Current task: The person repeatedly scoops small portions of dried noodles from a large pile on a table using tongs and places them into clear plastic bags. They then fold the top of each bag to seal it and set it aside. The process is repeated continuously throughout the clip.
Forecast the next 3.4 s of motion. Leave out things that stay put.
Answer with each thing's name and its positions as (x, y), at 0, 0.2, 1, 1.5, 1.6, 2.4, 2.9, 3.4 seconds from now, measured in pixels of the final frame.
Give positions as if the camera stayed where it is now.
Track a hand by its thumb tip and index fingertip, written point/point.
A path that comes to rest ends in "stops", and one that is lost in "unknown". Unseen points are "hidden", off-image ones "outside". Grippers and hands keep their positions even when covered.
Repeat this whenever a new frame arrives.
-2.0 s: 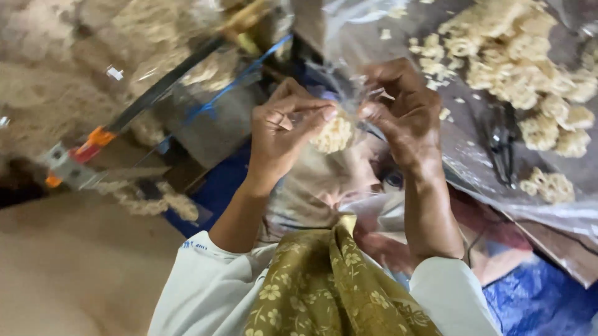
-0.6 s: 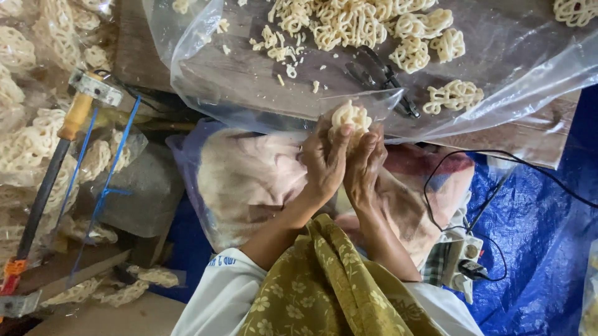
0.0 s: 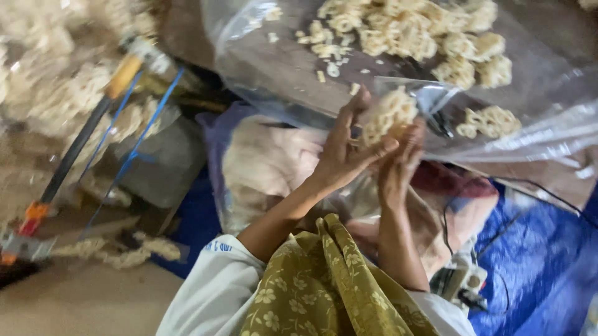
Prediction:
clear plastic bag filled with dried noodles: (389, 116) (343, 116) hidden hidden hidden hidden hidden hidden
small clear plastic bag: hidden hidden hidden hidden hidden (375, 170) (369, 167) (344, 90)
metal tongs with black handle: (434, 112) (434, 112) (434, 112) (434, 112) (434, 112) (434, 112) (434, 112) (419, 91)
left hand: (392, 144)/(364, 94) (343, 141)/(333, 121) (356, 175)/(353, 163) (362, 172)/(358, 182) (366, 173)/(360, 174) (367, 174)/(376, 163) (341, 143)/(339, 144) (310, 105)/(312, 98)
right hand: (408, 132)/(392, 110) (390, 122)/(382, 102) (389, 144)/(377, 134) (412, 170)/(398, 176) (412, 170)/(397, 175) (389, 178)/(393, 176) (419, 155)/(420, 162) (411, 123)/(433, 102)

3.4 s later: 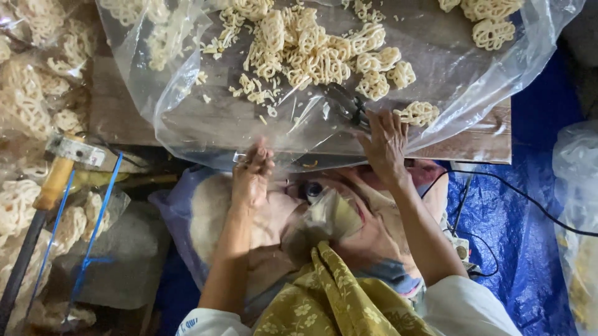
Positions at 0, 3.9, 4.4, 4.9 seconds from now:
small clear plastic bag: (290, 126) (192, 211) (188, 226) (193, 223)
left hand: (264, 149)/(263, 142) (203, 197)/(205, 185) (198, 197)/(196, 195) (214, 197)/(209, 183)

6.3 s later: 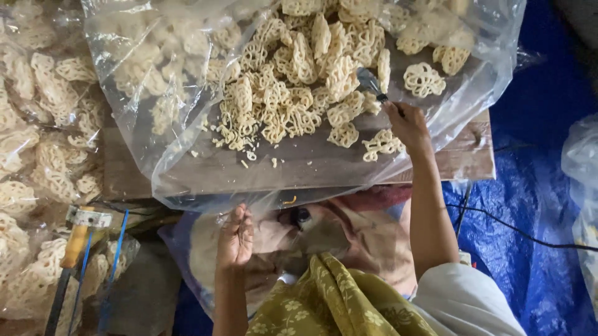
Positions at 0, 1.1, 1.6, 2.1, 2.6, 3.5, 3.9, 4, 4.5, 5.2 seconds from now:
small clear plastic bag: (250, 211) (263, 192) (261, 194) (273, 191) (270, 190) (266, 195) (259, 192) (251, 188) (265, 177) (246, 189)
metal tongs with black handle: (376, 91) (359, 165) (361, 152) (357, 154) (356, 142) (359, 125) (365, 112) (374, 111) (354, 154) (369, 113)
left hand: (239, 214)/(242, 206) (256, 209)/(259, 202) (251, 214)/(255, 207) (259, 203)/(264, 197) (253, 206)/(257, 200) (251, 211)/(255, 205) (247, 210)/(253, 205) (244, 200)/(250, 195) (257, 192)/(260, 186) (236, 204)/(240, 197)
right hand: (389, 104)/(388, 108) (370, 183)/(372, 170) (366, 164)/(368, 159) (361, 168)/(368, 159) (358, 155)/(367, 146) (368, 141)/(360, 154) (376, 132)/(371, 134) (386, 132)/(379, 132) (368, 161)/(364, 181) (379, 131)/(382, 132)

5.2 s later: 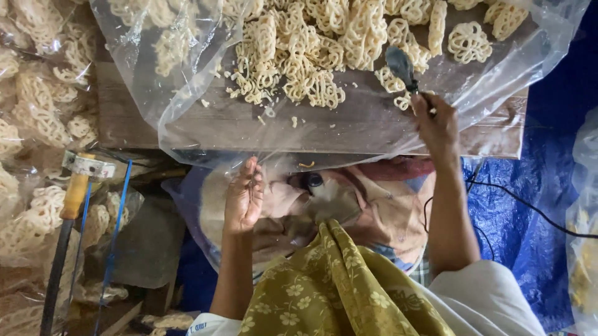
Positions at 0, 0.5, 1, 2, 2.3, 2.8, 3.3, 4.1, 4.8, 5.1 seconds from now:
small clear plastic bag: (262, 151) (258, 153) (262, 124) (289, 182) (330, 181) (282, 151) (270, 142) (270, 153) (269, 147) (272, 143)
metal tongs with black handle: (407, 78) (399, 65) (421, 64) (379, 132) (364, 158) (361, 72) (362, 55) (408, 8) outside outside
clump of dried noodles: (364, 39) (365, 39) (359, 58) (298, 195) (300, 210) (278, 165) (267, 150) (266, 163) (265, 157) (268, 154)
left hand: (251, 167)/(255, 159) (244, 170)/(249, 163) (239, 136)/(245, 130) (236, 150)/(296, 168) (317, 201)/(332, 184) (280, 164)/(279, 135) (271, 155)/(265, 132) (271, 172)/(264, 150) (271, 168)/(259, 149) (275, 166)/(267, 143)
right hand: (416, 101)/(416, 102) (419, 81)/(417, 83) (450, 83)/(455, 95) (411, 128)/(396, 113) (390, 160)/(371, 135) (378, 75)/(372, 93) (377, 55)/(355, 68) (416, 18)/outside outside outside

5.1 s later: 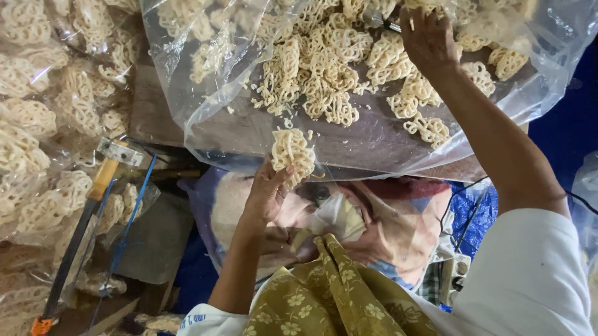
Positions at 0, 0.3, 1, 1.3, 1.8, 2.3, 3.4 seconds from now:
small clear plastic bag: (292, 150) (288, 153) (294, 144) (292, 139) (323, 116) (332, 114) (340, 136)
metal tongs with black handle: (389, 22) (387, 7) (394, 1) (402, 15) (403, 53) (410, 89) (406, 106)
clump of dried noodles: (292, 154) (289, 157) (295, 149) (292, 144) (321, 125) (323, 125) (333, 146)
clump of dried noodles: hidden hidden hidden (366, 16) (345, 56) (363, 84) (348, 128)
left hand: (292, 170)/(285, 150) (286, 168)/(282, 151) (297, 165)/(291, 146) (299, 165)/(283, 140) (323, 154)/(309, 112) (326, 143)/(311, 108) (336, 167)/(335, 134)
right hand: (409, 33)/(407, 6) (397, 28)/(386, 2) (405, 25)/outside (413, 22)/outside (418, 73)/(416, 51) (432, 107)/(419, 76) (433, 119)/(415, 97)

